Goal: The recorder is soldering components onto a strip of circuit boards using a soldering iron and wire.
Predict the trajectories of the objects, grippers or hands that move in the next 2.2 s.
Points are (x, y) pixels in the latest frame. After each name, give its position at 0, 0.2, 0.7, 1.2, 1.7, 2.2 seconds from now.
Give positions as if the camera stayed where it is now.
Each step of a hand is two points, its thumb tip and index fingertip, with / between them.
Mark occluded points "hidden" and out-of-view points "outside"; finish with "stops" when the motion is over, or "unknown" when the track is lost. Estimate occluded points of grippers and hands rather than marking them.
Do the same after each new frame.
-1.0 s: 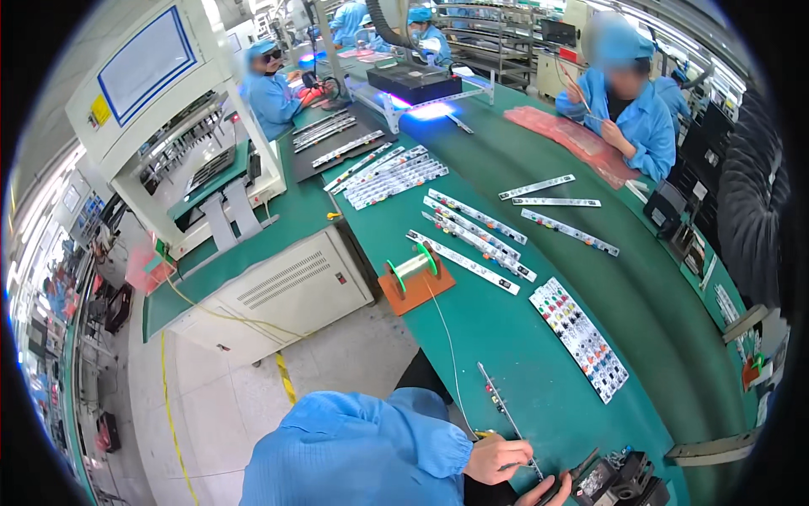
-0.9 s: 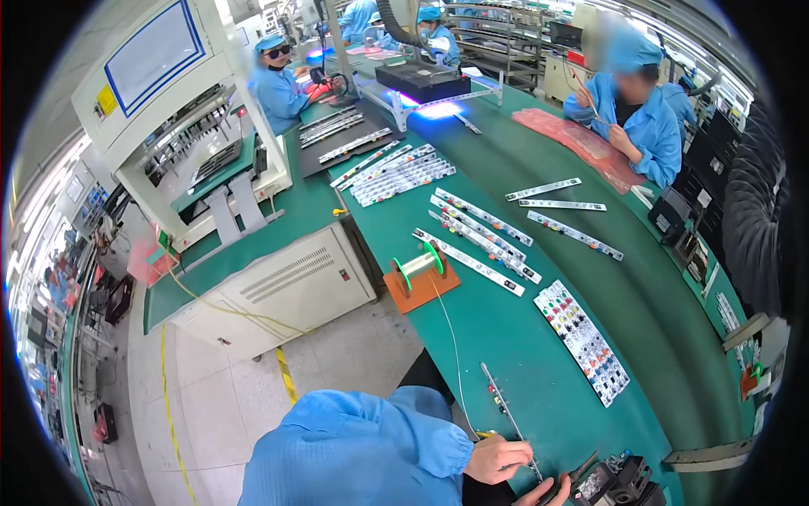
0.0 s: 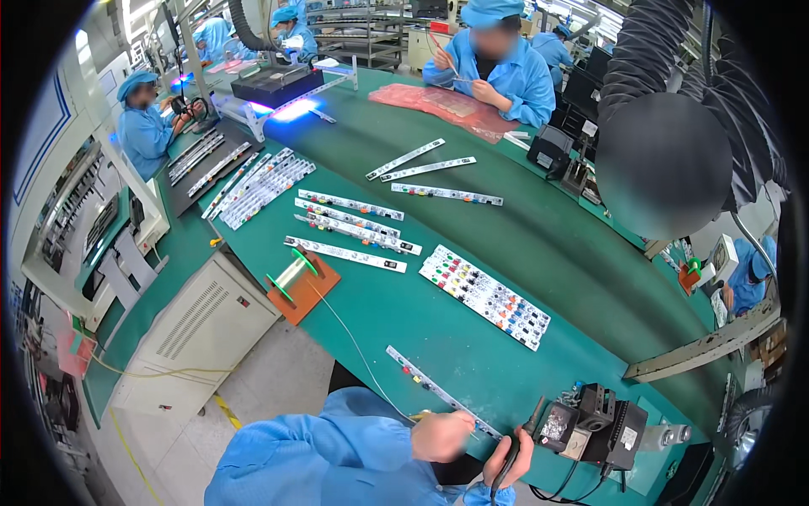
left hand: (464, 432)/(471, 429) (467, 432)/(472, 429) (471, 440)/(471, 433) (471, 447)/(464, 444) (477, 440)/(457, 439) (467, 440)/(470, 437)

